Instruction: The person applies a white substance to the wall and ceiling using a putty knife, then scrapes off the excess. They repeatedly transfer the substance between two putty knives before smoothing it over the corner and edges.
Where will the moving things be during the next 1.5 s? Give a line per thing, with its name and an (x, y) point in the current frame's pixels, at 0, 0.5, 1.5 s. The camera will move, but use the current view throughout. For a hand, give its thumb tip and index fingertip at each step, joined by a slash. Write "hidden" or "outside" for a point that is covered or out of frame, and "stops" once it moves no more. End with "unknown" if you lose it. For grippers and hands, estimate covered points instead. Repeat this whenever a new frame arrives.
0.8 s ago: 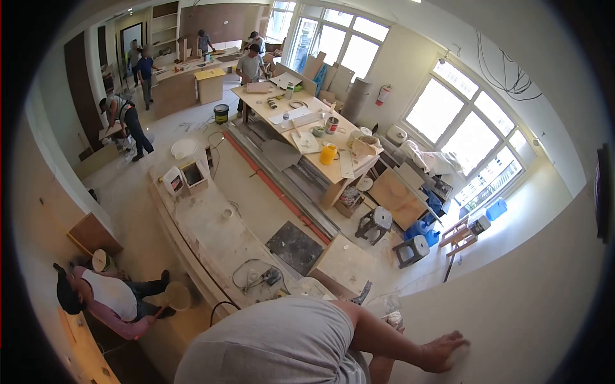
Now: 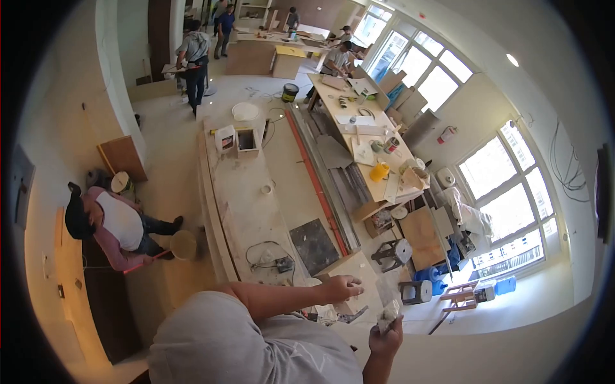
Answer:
wide metal putty knife: (373, 287) (347, 274) (334, 251)
putty knife loaded with white filler: (388, 315) (358, 292) (362, 283)
left hand: (362, 291)/(359, 283) (343, 264)/(344, 271) (329, 256)/(331, 252)
right hand: (401, 317)/(392, 311) (357, 298)/(358, 286) (377, 279)/(367, 274)

